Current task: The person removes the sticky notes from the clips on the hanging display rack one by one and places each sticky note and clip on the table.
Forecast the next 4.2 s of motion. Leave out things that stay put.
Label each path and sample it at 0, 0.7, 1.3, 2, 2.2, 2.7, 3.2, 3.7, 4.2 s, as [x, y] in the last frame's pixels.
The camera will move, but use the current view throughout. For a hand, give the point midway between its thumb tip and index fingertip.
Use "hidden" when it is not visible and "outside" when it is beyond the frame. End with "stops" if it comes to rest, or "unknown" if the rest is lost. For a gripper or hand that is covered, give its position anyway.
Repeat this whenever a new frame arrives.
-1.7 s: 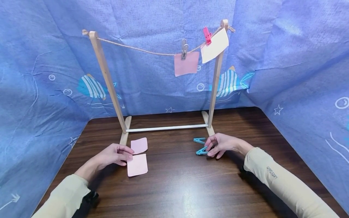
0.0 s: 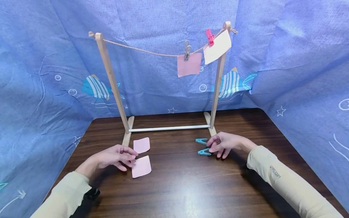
left hand: [134, 158] [138, 149] [149, 127] [163, 97] [165, 90] [169, 77] [173, 69] [179, 68] [183, 69]
right hand: [210, 150] [207, 142] [198, 122] [184, 85] [182, 68] [191, 36] [196, 40] [193, 44] [189, 46]

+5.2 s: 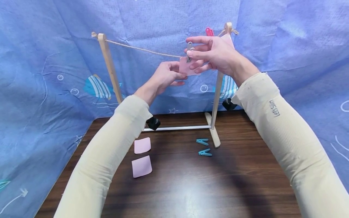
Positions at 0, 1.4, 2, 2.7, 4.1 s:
pink sticky note: [188, 66] [185, 69] [184, 69] [184, 69] [176, 67]
gray clothespin: [190, 51] [195, 55] [194, 57] [194, 57] [202, 49]
left hand: [188, 71] [183, 71] [182, 72] [181, 70] [172, 71]
right hand: [188, 45] [196, 55] [197, 56] [197, 55] [208, 47]

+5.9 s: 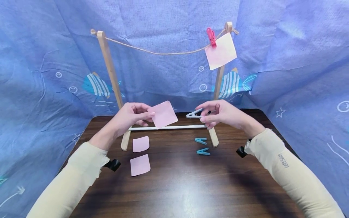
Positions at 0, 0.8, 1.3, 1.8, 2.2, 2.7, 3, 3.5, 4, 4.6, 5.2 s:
pink sticky note: [163, 114] [159, 133] [158, 141] [159, 140] [159, 140] [159, 141] [162, 145] stops
gray clothespin: [195, 114] [192, 129] [187, 137] [186, 139] stops
left hand: [153, 114] [150, 130] [153, 135] [153, 134] [152, 134] [152, 135] [151, 133] [150, 134] [151, 134] [151, 128] [162, 111]
right hand: [199, 115] [195, 132] [190, 139] [188, 141] [189, 142] [188, 141] [188, 141] [188, 141] [188, 139] [191, 129] [192, 113]

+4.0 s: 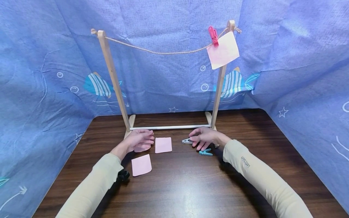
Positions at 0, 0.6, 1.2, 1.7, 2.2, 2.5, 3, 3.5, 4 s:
left hand: [152, 134] [152, 128] [163, 111] [174, 103] [185, 92] [187, 90] [193, 77] [200, 65] [209, 57]
right hand: [190, 139] [192, 129] [194, 113] [193, 104] [197, 96] [201, 89] [208, 63] [220, 37] [222, 36]

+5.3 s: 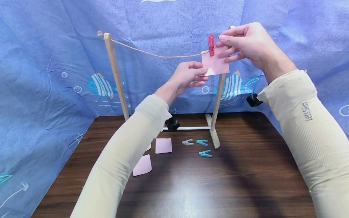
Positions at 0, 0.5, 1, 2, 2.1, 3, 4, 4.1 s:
pink sticky note: [215, 62] [211, 63] [200, 68] [194, 69] [195, 69] [190, 72] stops
red clothespin: [211, 45] [208, 46] [200, 51] [197, 53] [198, 52] [200, 56] stops
left hand: [208, 68] [203, 68] [193, 71] [189, 71] [190, 70] [191, 72] [189, 72] [188, 72]
right hand: [219, 38] [215, 39] [207, 43] [199, 42] [199, 42] [204, 51] [206, 54] [205, 54]

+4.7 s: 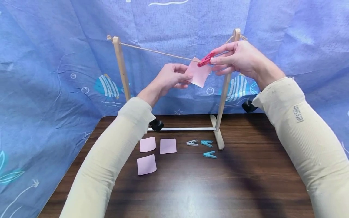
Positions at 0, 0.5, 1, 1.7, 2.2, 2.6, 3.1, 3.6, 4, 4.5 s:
pink sticky note: [197, 73] [198, 72] [198, 72] [196, 73] [195, 82] [183, 96] [175, 128] [172, 152] [171, 162] [170, 164]
red clothespin: [206, 59] [206, 60] [207, 60] [206, 54] [207, 57] [208, 77] [207, 113] [197, 138] [194, 152] [193, 153]
left hand: [194, 73] [194, 73] [194, 73] [192, 74] [188, 84] [176, 97] [169, 129] [167, 150] [168, 157] [166, 158]
right hand: [212, 56] [212, 56] [213, 56] [213, 50] [215, 52] [216, 77] [214, 116] [203, 141] [199, 153] [197, 154]

